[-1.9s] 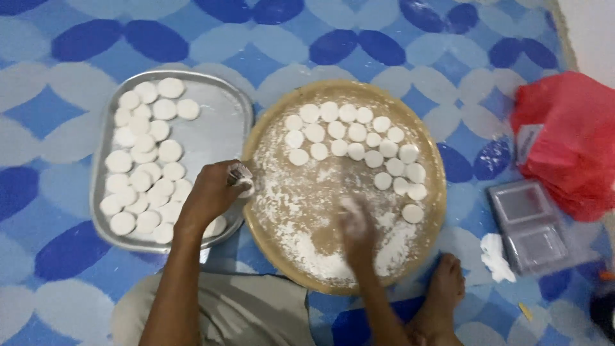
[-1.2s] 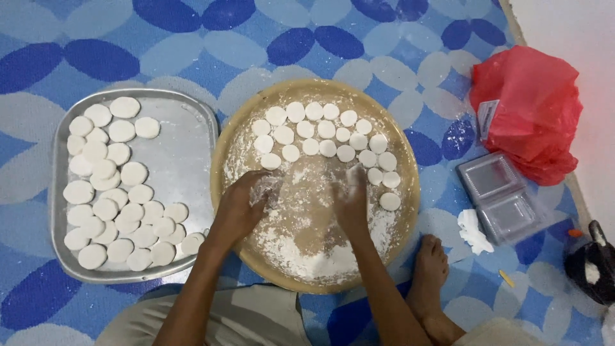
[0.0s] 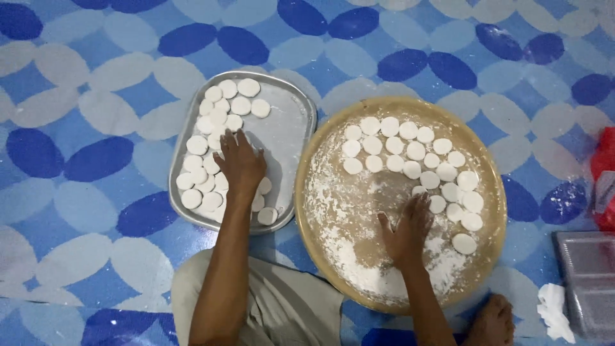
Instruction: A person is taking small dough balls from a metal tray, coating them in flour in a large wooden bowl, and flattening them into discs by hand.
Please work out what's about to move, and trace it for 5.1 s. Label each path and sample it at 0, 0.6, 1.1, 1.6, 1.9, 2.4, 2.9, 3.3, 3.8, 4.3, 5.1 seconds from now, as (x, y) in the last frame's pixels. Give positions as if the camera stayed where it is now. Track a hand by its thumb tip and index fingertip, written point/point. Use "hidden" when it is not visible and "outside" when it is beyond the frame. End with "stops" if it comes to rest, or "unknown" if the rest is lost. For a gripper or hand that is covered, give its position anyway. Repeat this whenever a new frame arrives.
white dough disc: hidden hidden hidden hidden hidden (305, 159) (408, 200) (416, 175) (409, 180) (403, 178) (393, 175)
left hand: (262, 154)/(242, 134) (258, 154)/(245, 131) (255, 146)/(251, 127) (259, 156)/(256, 147) (255, 169)/(249, 155) (300, 156)/(297, 146) (352, 176)/(362, 167) (351, 175)/(359, 169) (350, 173)/(356, 164) (333, 160)/(334, 152) (273, 202)/(275, 192)
right hand: (378, 214)/(415, 196) (376, 215)/(412, 197) (376, 215)/(411, 196) (376, 215)/(412, 195) (377, 214)/(412, 193) (357, 220)/(378, 199) (414, 201)/(419, 201) (382, 202)/(413, 180) (373, 199)/(409, 178) (365, 197)/(399, 181) (399, 220)/(412, 209)

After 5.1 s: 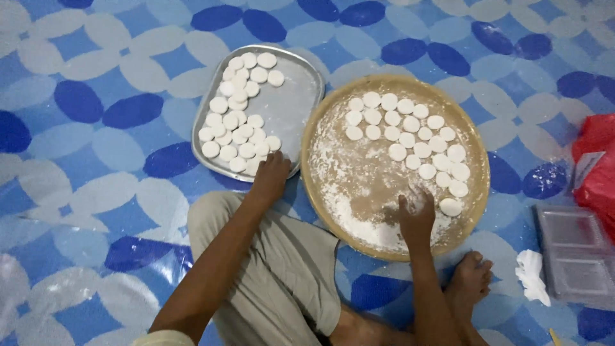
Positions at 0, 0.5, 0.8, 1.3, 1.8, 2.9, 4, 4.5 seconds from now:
white dough disc: hidden hidden (284, 166) (376, 177) (396, 164) (386, 170) stops
white dough disc: (272, 143) (272, 143) (272, 143) (272, 143) (272, 143) hidden (361, 173) (369, 169)
left hand: (283, 177)/(286, 169) (268, 176)/(273, 163) (287, 166)/(287, 156) (347, 149)/(349, 140) (322, 125)/(325, 121) (271, 169)/(269, 140) (319, 129)/(322, 122) (316, 133)/(317, 126)
right hand: (399, 196)/(412, 188) (411, 198)/(422, 193) (400, 195)/(406, 197) (383, 166)/(388, 168) (366, 173)/(398, 150) (354, 178)/(385, 151) (366, 163)/(374, 165) (342, 172)/(372, 153)

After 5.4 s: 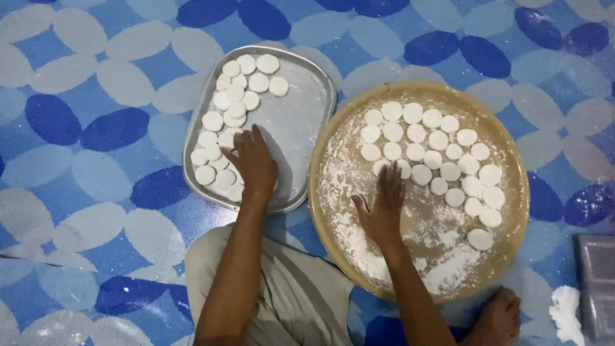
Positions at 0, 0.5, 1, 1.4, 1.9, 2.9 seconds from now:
white dough disc: (291, 142) (310, 143) (494, 237) (488, 238) (477, 241) (465, 242)
left hand: (262, 159)/(255, 129) (307, 148)/(306, 140) (356, 164)/(361, 153) (362, 176)/(359, 163) (339, 174)/(336, 148) (281, 114)/(286, 84)
right hand: (352, 196)/(385, 166) (370, 199)/(386, 181) (503, 232)/(505, 231) (442, 233)/(491, 231) (433, 238)/(484, 239) (389, 237)/(430, 221)

